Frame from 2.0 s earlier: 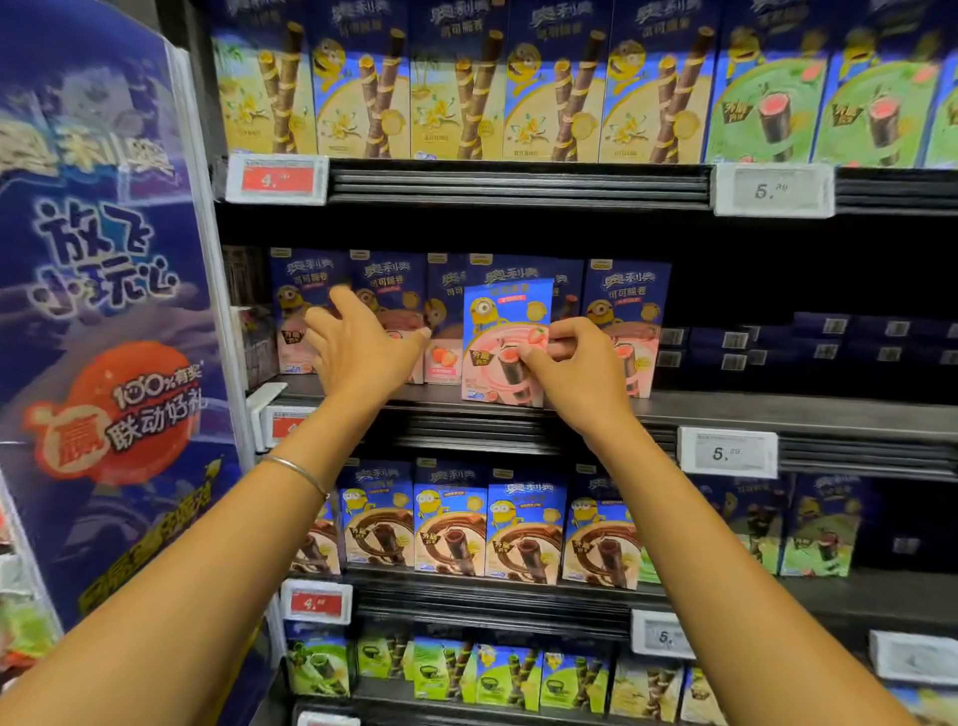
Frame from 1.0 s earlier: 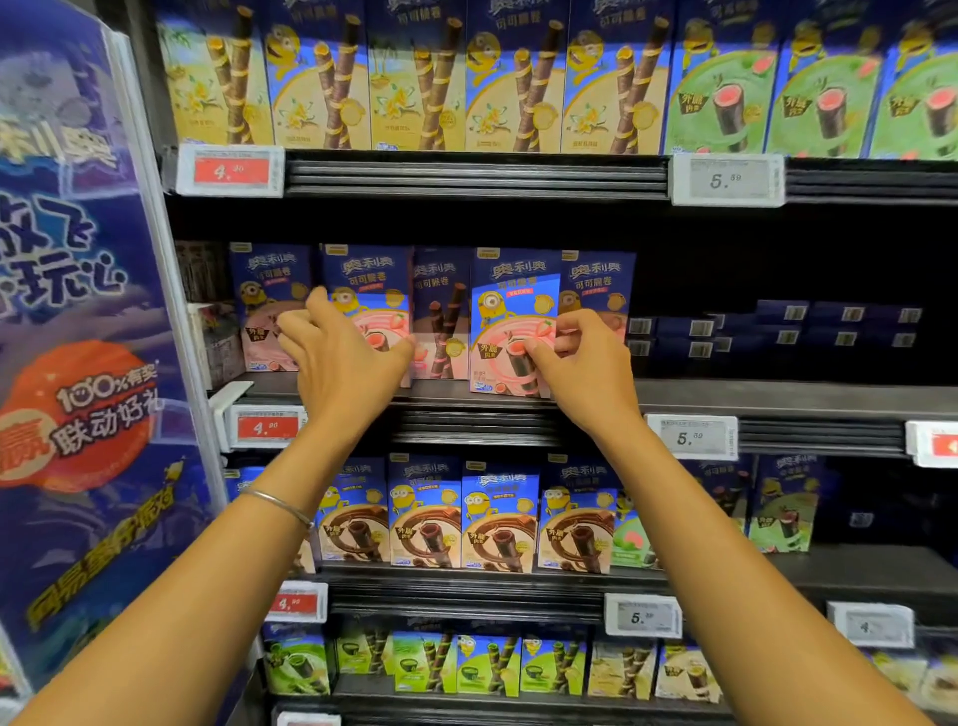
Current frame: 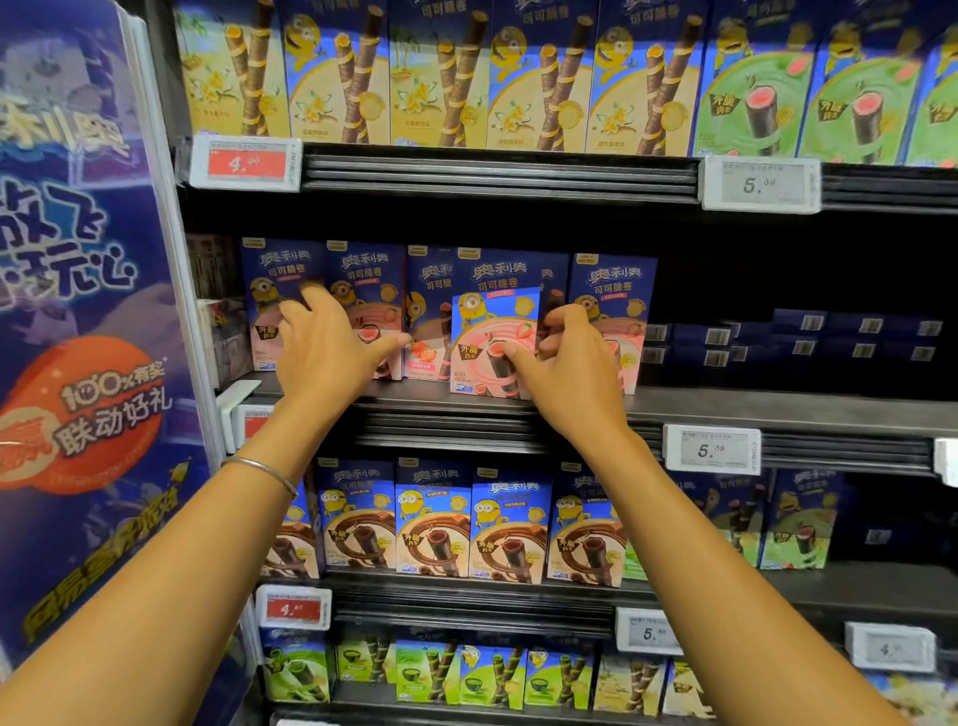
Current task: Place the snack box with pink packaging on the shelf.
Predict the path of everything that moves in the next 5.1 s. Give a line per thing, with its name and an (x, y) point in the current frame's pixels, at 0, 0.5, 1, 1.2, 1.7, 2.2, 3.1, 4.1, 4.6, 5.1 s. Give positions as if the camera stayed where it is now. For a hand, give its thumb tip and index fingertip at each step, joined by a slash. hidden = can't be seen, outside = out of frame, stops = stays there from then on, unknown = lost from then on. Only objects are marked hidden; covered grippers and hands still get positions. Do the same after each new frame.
pink and blue Oreo wafer roll box: (495, 323) (471, 323) (445, 322) (445, 322) (382, 318) (280, 312) (269, 309) (271, 309) (270, 313) (286, 313)
left hand: (410, 338)/(319, 305) (407, 341)/(298, 289) (405, 340)/(288, 290) (406, 338)/(298, 297) (418, 336)/(336, 298) (327, 325)/(204, 273) (366, 332)/(274, 262) (429, 292)/(410, 230) (325, 306)/(246, 249) (329, 349)/(236, 274)
right hand: (502, 342)/(543, 321) (483, 347)/(514, 332) (467, 354)/(493, 330) (466, 353)/(489, 334) (408, 352)/(426, 336) (380, 361)/(389, 338) (598, 311)/(656, 295) (589, 344)/(627, 322) (588, 341)/(639, 320) (587, 343)/(642, 326)

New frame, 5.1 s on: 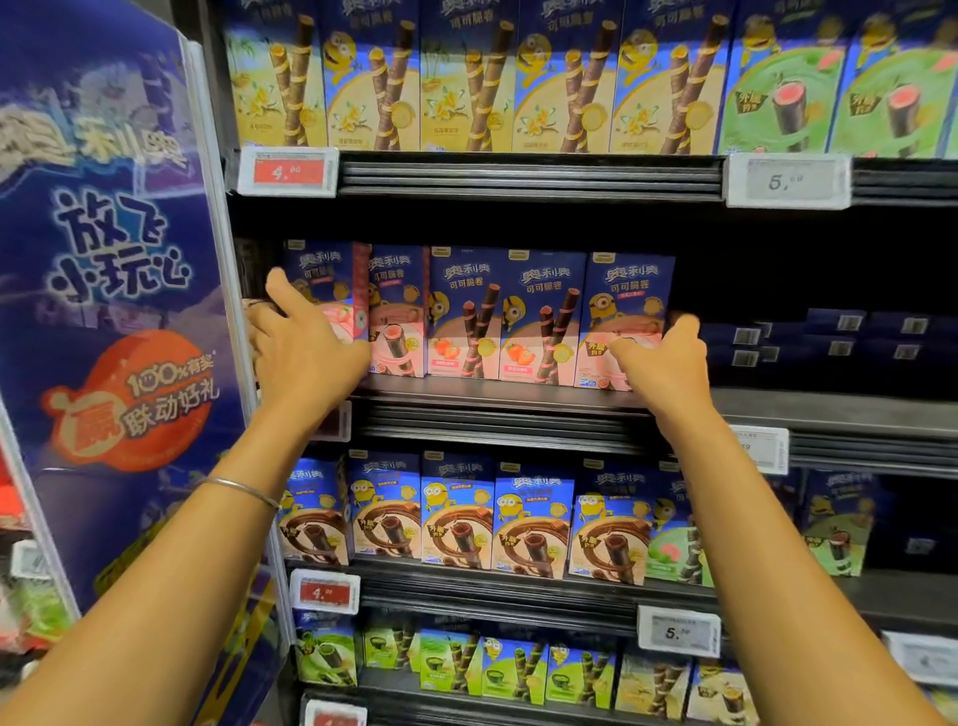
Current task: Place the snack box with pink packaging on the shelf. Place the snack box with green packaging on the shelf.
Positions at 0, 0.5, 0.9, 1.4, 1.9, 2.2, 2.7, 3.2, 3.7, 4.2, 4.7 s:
left hand: (361, 345)/(277, 275) (355, 344)/(263, 280) (369, 341)/(270, 289) (413, 328)/(408, 236) (415, 315)/(404, 229) (463, 325)/(429, 264) outside outside outside outside outside
right hand: (611, 341)/(667, 324) (613, 344)/(657, 326) (615, 342)/(657, 322) (608, 332)/(646, 317) (604, 333)/(644, 317) (634, 328)/(683, 298) outside outside outside outside outside

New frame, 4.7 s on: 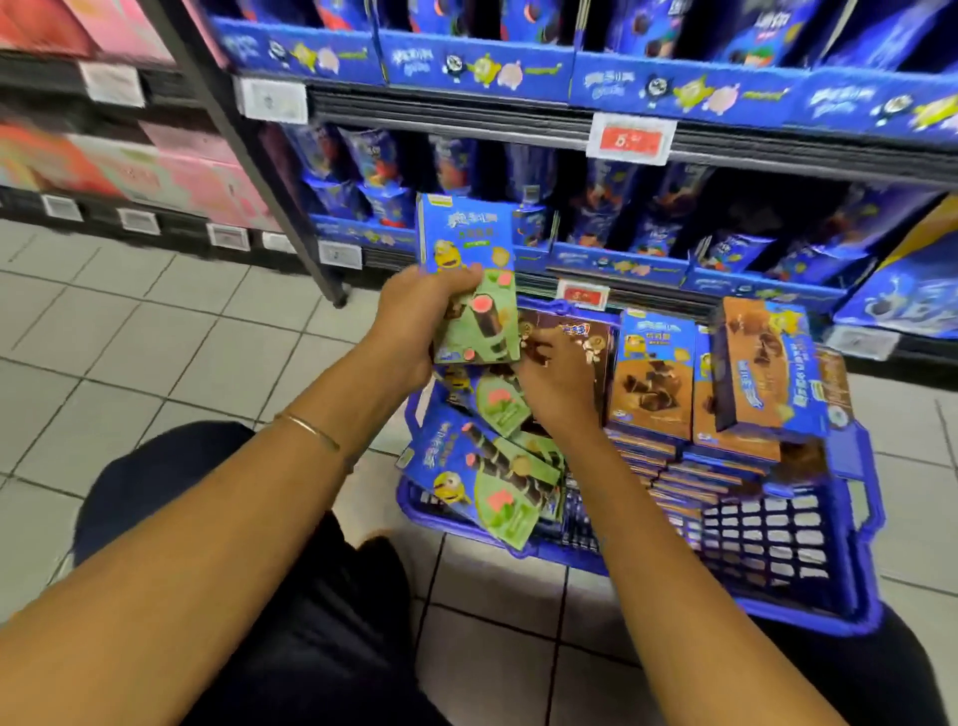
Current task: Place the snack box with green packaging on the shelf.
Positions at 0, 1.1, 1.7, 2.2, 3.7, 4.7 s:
green and blue Oreo box with one roll pictured: (469, 280) (450, 370) hidden hidden (421, 372) (494, 432)
green and blue Oreo box with two sticks pictured: (486, 397) (440, 319) (423, 388) (465, 401) (441, 382) (486, 421)
green and blue Oreo box with two sticks pictured: (479, 475) (479, 475) (549, 389) (513, 353) (472, 378) (465, 406)
green and blue Oreo box with one roll pictured: hidden hidden hidden hidden (537, 378) (459, 324)
left hand: (478, 275)/(481, 273) (456, 314)/(475, 314) (437, 391)/(454, 394) (452, 331)/(504, 367) (492, 374)/(472, 363) (428, 333)/(480, 327)
right hand: (507, 348)/(520, 349) (525, 391)/(521, 372) (516, 445)/(560, 383) (535, 361)/(555, 356) (542, 381)/(563, 320) (561, 365)/(537, 354)

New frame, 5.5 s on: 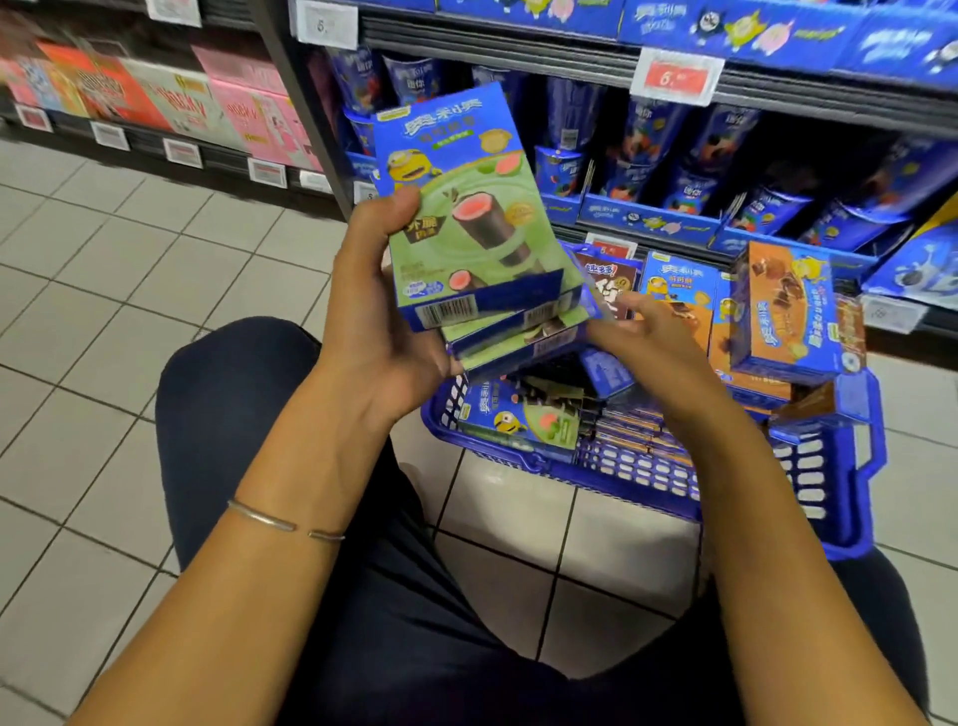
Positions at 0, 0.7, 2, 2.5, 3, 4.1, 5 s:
green and blue Oreo box with one roll pictured: (516, 344) (546, 361) (538, 248) hidden hidden hidden hidden
green and blue Oreo box with two sticks pictured: (506, 325) (539, 338) (527, 225) hidden hidden hidden hidden
green and blue Oreo box with two sticks pictured: (486, 307) (525, 319) hidden hidden hidden hidden hidden
green and blue Oreo box with one roll pictured: (469, 205) (482, 263) (452, 150) hidden hidden hidden hidden
green and blue Oreo box with one roll pictured: (602, 347) (572, 194) outside hidden hidden hidden hidden
green and blue Oreo box with two sticks pictured: (521, 415) (521, 415) (641, 283) hidden hidden hidden hidden
left hand: (428, 210)/(488, 210) (479, 219)/(535, 240) (451, 70)/(529, 97) unknown
right hand: (571, 320)/(596, 300) (631, 155)/(610, 145) (626, 289)/(647, 267) unknown

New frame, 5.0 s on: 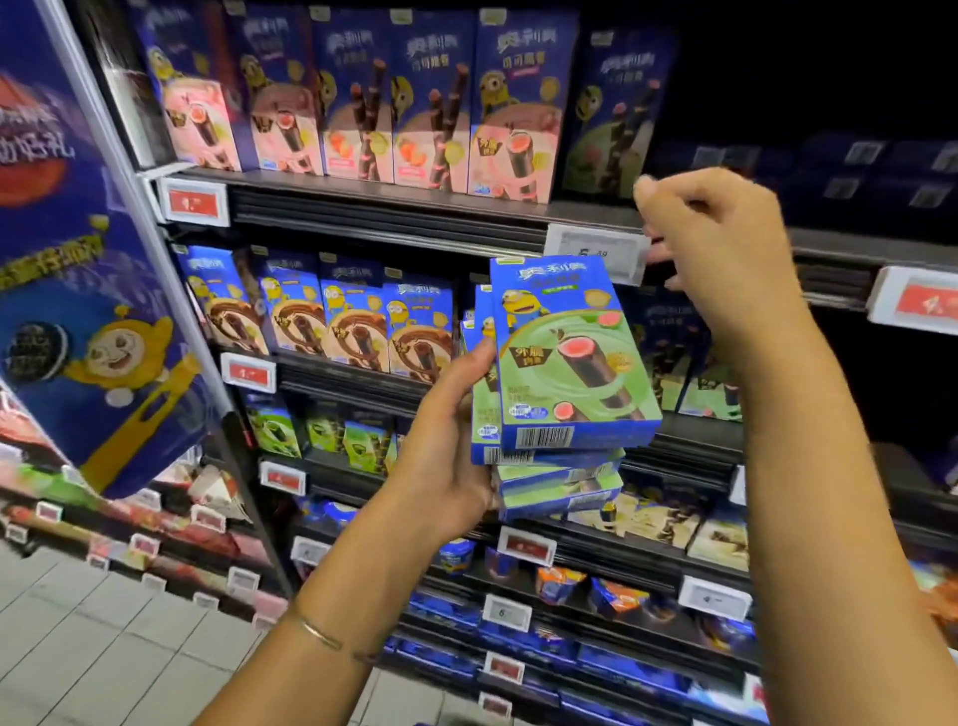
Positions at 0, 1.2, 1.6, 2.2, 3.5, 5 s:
green and blue Oreo box with two sticks pictured: hidden hidden hidden hidden (461, 306) (464, 275)
green and blue Oreo box with one roll pictured: (501, 404) (490, 185) (485, 191) (511, 207) (545, 270) (622, 123)
green and blue Oreo box with one roll pictured: (572, 352) (631, 128) (615, 121) (616, 121) (623, 84) hidden
left hand: (502, 353)/(536, 363) (466, 176)/(445, 151) (433, 193)/(443, 164) (462, 204)/(474, 194) (428, 235)/(468, 248) (438, 223)/(442, 238)
right hand: (644, 167)/(639, 200) (660, 112)/(670, 124) (622, 164)/(637, 178) (608, 173)/(635, 174) (574, 270)/(570, 267) (635, 140)/(667, 142)

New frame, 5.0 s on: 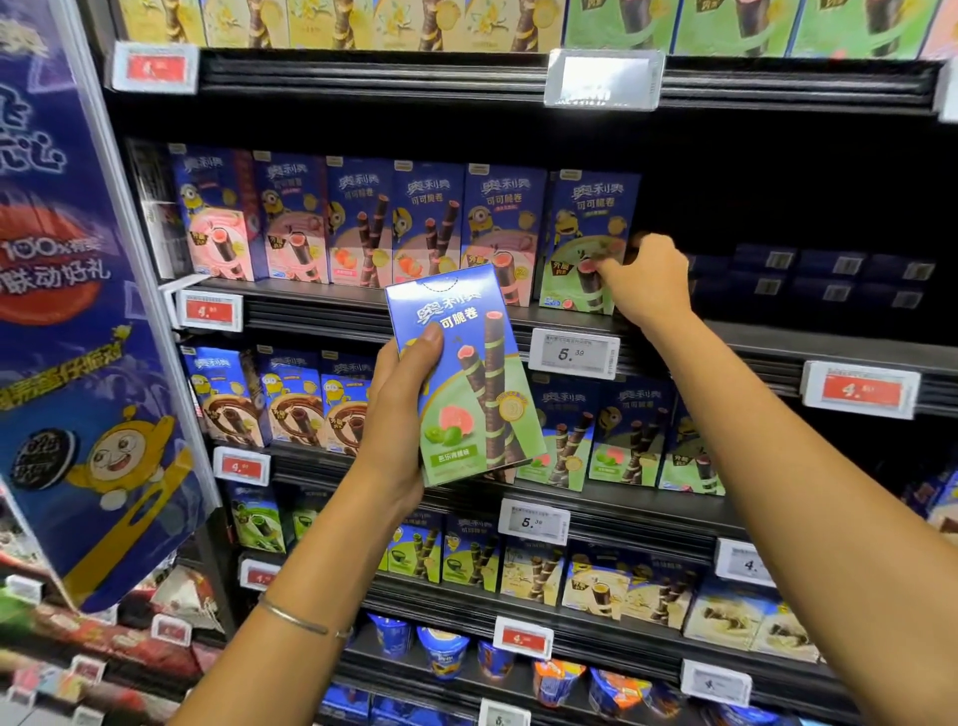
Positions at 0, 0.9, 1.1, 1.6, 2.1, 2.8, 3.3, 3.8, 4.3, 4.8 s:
green and blue Oreo box with two sticks pictured: hidden (490, 414) (514, 389) (541, 367) (543, 355) (554, 351) (604, 337) (744, 251) (716, 249) (707, 249)
green and blue Oreo box with two sticks pictured: (465, 376) (534, 371) (628, 308) (667, 249) (649, 243) stops
green and blue Oreo box with one roll pictured: (585, 242) (621, 221) stops
left hand: (445, 336)/(441, 341) (449, 320)/(483, 333) (481, 327)/(501, 351) (551, 318)/(522, 328) (554, 308)/(525, 316) (560, 303)/(540, 313) (606, 277)/(562, 293) (600, 323)/(560, 295) (586, 317)/(549, 286) (588, 320)/(551, 286)
right hand: (597, 256)/(623, 256) (558, 362)/(561, 356) (645, 309)/(639, 306) (685, 260)/(695, 262) (666, 250)/(684, 243) (661, 235)/(661, 245) (631, 352)/(640, 328) (755, 272)/(784, 267) (740, 274)/(756, 258) (733, 283)/(745, 272)

